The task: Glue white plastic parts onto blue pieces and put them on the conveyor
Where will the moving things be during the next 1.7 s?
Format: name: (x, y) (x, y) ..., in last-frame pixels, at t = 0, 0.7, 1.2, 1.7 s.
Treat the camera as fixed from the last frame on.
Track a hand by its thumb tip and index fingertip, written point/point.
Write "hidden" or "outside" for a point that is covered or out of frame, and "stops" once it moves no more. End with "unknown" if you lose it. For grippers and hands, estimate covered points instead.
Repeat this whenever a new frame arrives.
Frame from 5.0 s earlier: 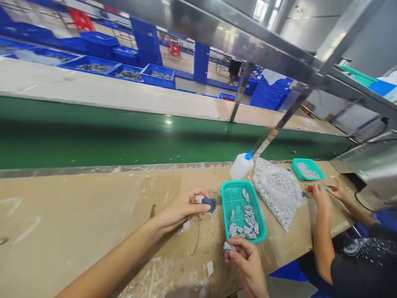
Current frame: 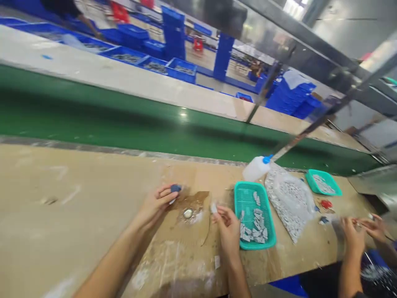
blue plastic piece: (175, 190) (151, 187) (151, 189) (180, 209)
small white plastic part: (214, 209) (185, 213) (185, 214) (197, 210)
left hand: (180, 193)/(175, 183) (153, 191)/(154, 184) (153, 193)/(156, 183) (181, 217)/(181, 207)
right hand: (214, 214)/(214, 208) (190, 219)/(187, 214) (191, 219)/(186, 214) (200, 216)/(200, 209)

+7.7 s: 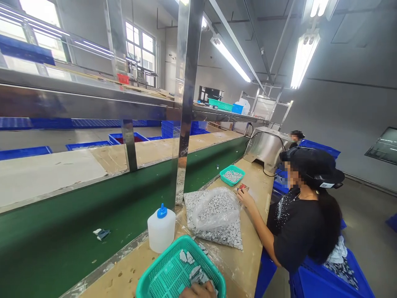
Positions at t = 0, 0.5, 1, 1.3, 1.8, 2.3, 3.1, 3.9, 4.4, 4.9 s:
blue plastic piece: (101, 234) (101, 234) (101, 234) (101, 234) (36, 287) outside outside outside outside outside
small white plastic part: hidden hidden (192, 287) outside outside outside outside outside outside hidden

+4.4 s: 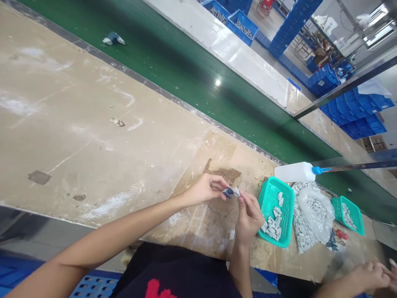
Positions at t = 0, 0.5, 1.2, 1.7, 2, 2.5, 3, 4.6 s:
blue plastic piece: (228, 192) (225, 193) (219, 181) (219, 172) (234, 161) (238, 110) (156, 64) (156, 64)
small white plastic part: (236, 191) (230, 192) (220, 175) (217, 166) (231, 160) hidden hidden hidden
small white plastic part: hidden hidden hidden (284, 196) (279, 196) (273, 195) (245, 185) hidden
left hand: (229, 199)/(227, 191) (228, 199)/(225, 192) (221, 181)/(222, 176) (217, 174)/(216, 166) (235, 165)/(223, 153) (233, 111)/(230, 109) (214, 129)/(212, 123) (277, 144)/(279, 141)
right hand: (240, 198)/(238, 192) (236, 198)/(233, 190) (254, 200)/(255, 188) (286, 205)/(282, 200) (281, 197)/(277, 198) (278, 199)/(275, 194) (249, 187)/(244, 183) unknown

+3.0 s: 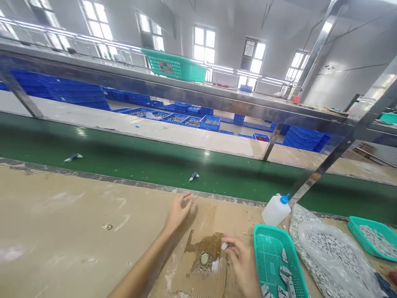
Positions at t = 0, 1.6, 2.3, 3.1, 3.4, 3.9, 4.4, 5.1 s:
blue plastic piece: hidden (252, 187) (195, 217) (189, 217) (192, 218) (193, 220) (206, 239) (212, 251)
small white plastic part: (225, 246) hidden (216, 248) (205, 254) (207, 252) (206, 250) (219, 246) (213, 245)
left hand: (192, 200)/(191, 195) (254, 188)/(255, 185) (197, 220)/(196, 216) (191, 215)/(194, 215) (194, 220)/(196, 218) (198, 225)/(197, 219) (207, 247)/(209, 237) (212, 255)/(215, 248)

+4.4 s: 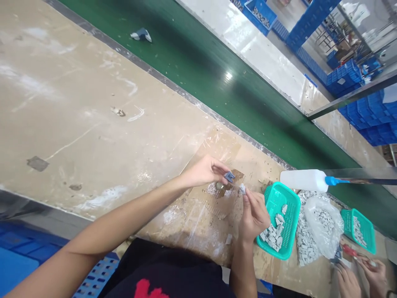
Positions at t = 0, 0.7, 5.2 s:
blue plastic piece: (229, 176) (271, 190) hidden
left hand: (229, 184)/(233, 175) (233, 193)/(236, 188) unknown
right hand: (245, 196)/(244, 190) (244, 197)/(241, 189) (316, 238)/(309, 223)

